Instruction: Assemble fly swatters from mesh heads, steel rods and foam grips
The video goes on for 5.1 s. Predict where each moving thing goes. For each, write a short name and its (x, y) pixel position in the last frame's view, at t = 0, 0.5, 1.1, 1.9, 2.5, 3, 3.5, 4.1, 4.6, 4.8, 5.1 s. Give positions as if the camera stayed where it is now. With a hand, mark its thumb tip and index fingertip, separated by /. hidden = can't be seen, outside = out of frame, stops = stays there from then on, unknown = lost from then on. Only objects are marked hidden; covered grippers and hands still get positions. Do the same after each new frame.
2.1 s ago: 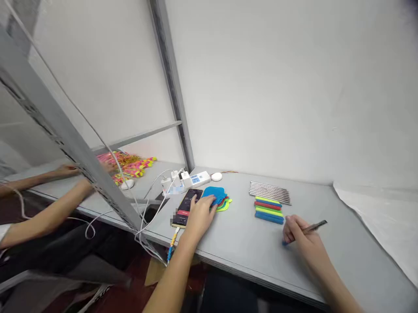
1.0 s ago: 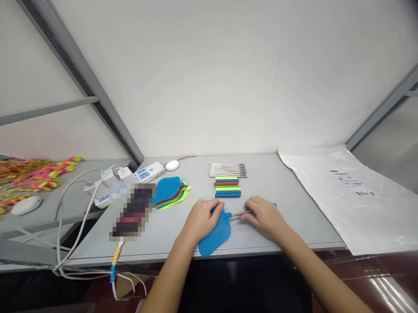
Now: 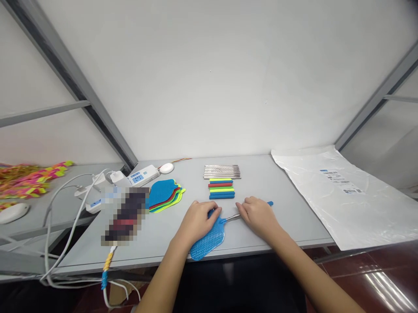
blue mesh swatter head: (209, 239) (215, 220) (202, 211) (206, 209) (202, 193) (189, 194) (189, 194) (202, 160) (212, 159) (210, 161) (181, 149)
telescopic steel rod with blue grip: (243, 215) (248, 210) (240, 210) (242, 211) (243, 207) (233, 216) (232, 216) (236, 202) (242, 200) (242, 200) (228, 194)
left hand: (221, 209)/(221, 215) (221, 189)/(222, 187) (200, 202)/(204, 200) (204, 200)/(209, 200) (213, 224)/(215, 208) (208, 205)/(214, 203) (205, 202)/(212, 201) (215, 170)/(221, 173) (229, 176)/(236, 183) (229, 175)/(234, 183) (200, 161)/(207, 166)
right hand: (238, 204)/(244, 215) (241, 201)/(248, 212) (240, 210)/(244, 211) (242, 211)/(245, 215) (241, 210)/(241, 211) (236, 220)/(238, 223) (236, 220)/(241, 225) (240, 211)/(246, 219) (243, 208)/(247, 218) (244, 207)/(248, 218) (243, 214)/(247, 223)

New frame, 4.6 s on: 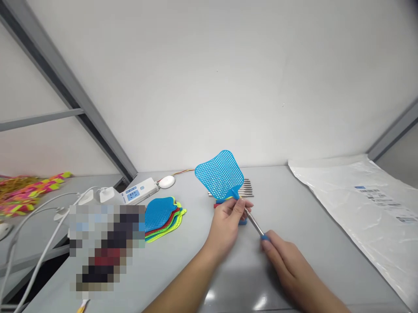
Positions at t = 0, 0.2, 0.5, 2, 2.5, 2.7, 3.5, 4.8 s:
blue mesh swatter head: (220, 175) (218, 178) (181, 163) (155, 142) (167, 133) (129, 132) (116, 112) (54, 123)
telescopic steel rod with blue grip: (261, 233) (261, 235) (242, 226) (232, 216) (233, 204) (220, 210) (218, 203) (204, 193)
left hand: (243, 201)/(251, 208) (242, 199)/(249, 208) (205, 180)/(213, 186) (214, 191)/(229, 207) (236, 201)/(248, 217) (205, 187)/(218, 200) (215, 191)/(230, 207) (217, 192)/(230, 206)
right hand: (263, 245)/(268, 259) (264, 243)/(270, 259) (263, 253)/(269, 267) (261, 251)/(272, 267) (265, 247)/(273, 263) (262, 252)/(272, 267) (270, 254)/(282, 272) (287, 237)/(291, 244)

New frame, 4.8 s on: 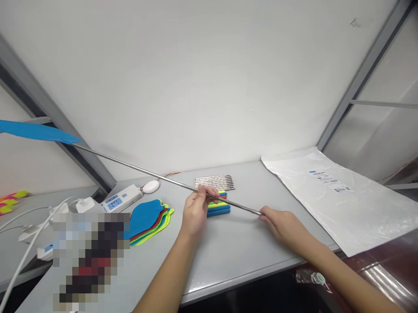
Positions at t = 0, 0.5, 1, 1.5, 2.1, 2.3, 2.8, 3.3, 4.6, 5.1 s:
blue mesh swatter head: (38, 132) (51, 143) (13, 138) (6, 153) outside outside outside (13, 144) (94, 185) (78, 200)
telescopic steel rod with blue grip: (189, 189) (184, 186) (190, 187) (205, 199) (203, 199) (199, 200) (198, 193) (200, 196) (212, 208) (206, 214)
left hand: (201, 184)/(212, 195) (184, 179)/(197, 187) (207, 186)/(220, 191) (205, 194)/(214, 201) (206, 194)/(217, 204) (212, 197)/(223, 207) (210, 189)/(226, 201) (199, 188)/(219, 187) (160, 191)/(181, 199) (104, 201)/(137, 198)
right hand: (261, 215)/(264, 221) (273, 213)/(277, 217) (274, 213)/(275, 215) (273, 217)/(273, 217) (274, 218)/(274, 217) (273, 217)/(276, 221) (271, 215)/(278, 221) (255, 215)/(262, 222) (250, 217)/(259, 223) (248, 221)/(260, 227)

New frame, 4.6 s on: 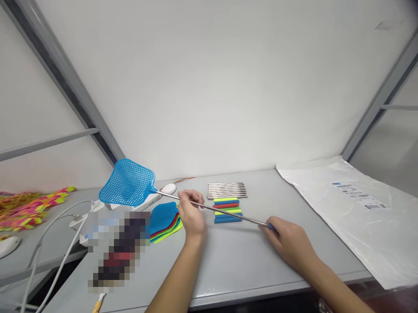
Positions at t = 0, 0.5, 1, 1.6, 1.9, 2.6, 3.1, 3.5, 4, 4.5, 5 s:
blue mesh swatter head: (129, 183) (117, 196) (187, 181) (202, 183) (224, 189) (258, 168) (269, 177) (264, 182) stops
telescopic steel rod with blue grip: (225, 213) (219, 218) (252, 216) (257, 217) (268, 220) (282, 209) (288, 204) (283, 208) stops
steel rod: hidden hidden hidden hidden hidden hidden hidden hidden (224, 180) (224, 183) (230, 165)
left hand: (179, 193)/(197, 201) (135, 198)/(159, 197) (213, 192)/(231, 192) (205, 188)/(211, 190) (231, 195)/(234, 198) (238, 181)/(239, 180) (225, 192)/(230, 185) (216, 190)/(220, 191) (212, 189)/(208, 182) (212, 192)/(208, 184) (213, 189)/(211, 181)
right hand: (264, 227)/(273, 235) (261, 230)/(274, 238) (264, 226)/(275, 236) (262, 225)/(273, 236) (263, 222)/(271, 233) (280, 212)/(284, 217) (288, 214)/(284, 206) (287, 214)/(281, 203) (243, 205)/(238, 203) (220, 182)/(221, 186) (227, 168)/(226, 166)

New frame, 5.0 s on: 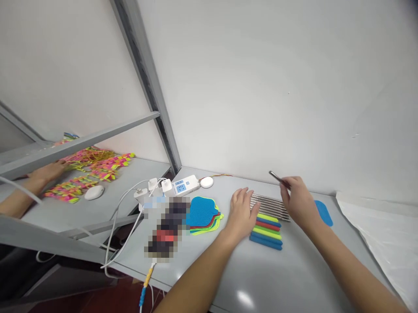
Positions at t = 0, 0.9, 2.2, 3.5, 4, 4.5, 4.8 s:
steel rod: (286, 184) outside (376, 279) (387, 240) (377, 238) (383, 245) (380, 241)
blue foam grip: (266, 243) (267, 243) (269, 261) (312, 249) stops
left hand: (258, 204)/(256, 192) (261, 254)/(263, 243) (270, 271)/(269, 264) (330, 256)/(325, 262) stops
right hand: (281, 186)/(278, 182) (385, 309)/(335, 278) (360, 282)/(346, 270) (387, 224)/(378, 248) (381, 225)/(368, 246) (392, 233)/(370, 251) (392, 231)/(373, 251)

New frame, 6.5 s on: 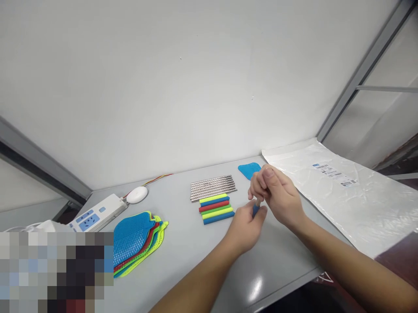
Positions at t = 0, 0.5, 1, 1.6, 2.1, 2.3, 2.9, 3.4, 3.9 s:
steel rod: (261, 192) (263, 198) (259, 204) (259, 204) (263, 203) (263, 201) (257, 185) (259, 178) (260, 177)
blue foam grip: (255, 213) (256, 215) (255, 217) (256, 216) (256, 216) (255, 216) (255, 205) (258, 198) (258, 199)
left hand: (266, 208)/(261, 218) (266, 211)/(261, 221) (262, 216)/(265, 222) (262, 215)/(265, 220) (265, 213)/(269, 217) (266, 211)/(271, 214) (265, 211)/(262, 218) (264, 206)/(256, 227) (263, 208)/(260, 229)
right hand: (268, 170)/(267, 190) (269, 179)/(267, 198) (263, 185)/(262, 205) (262, 187)/(263, 206) (266, 185)/(265, 204) (266, 184)/(265, 203) (262, 155)/(259, 175) (258, 153)/(259, 166) (261, 155)/(258, 171)

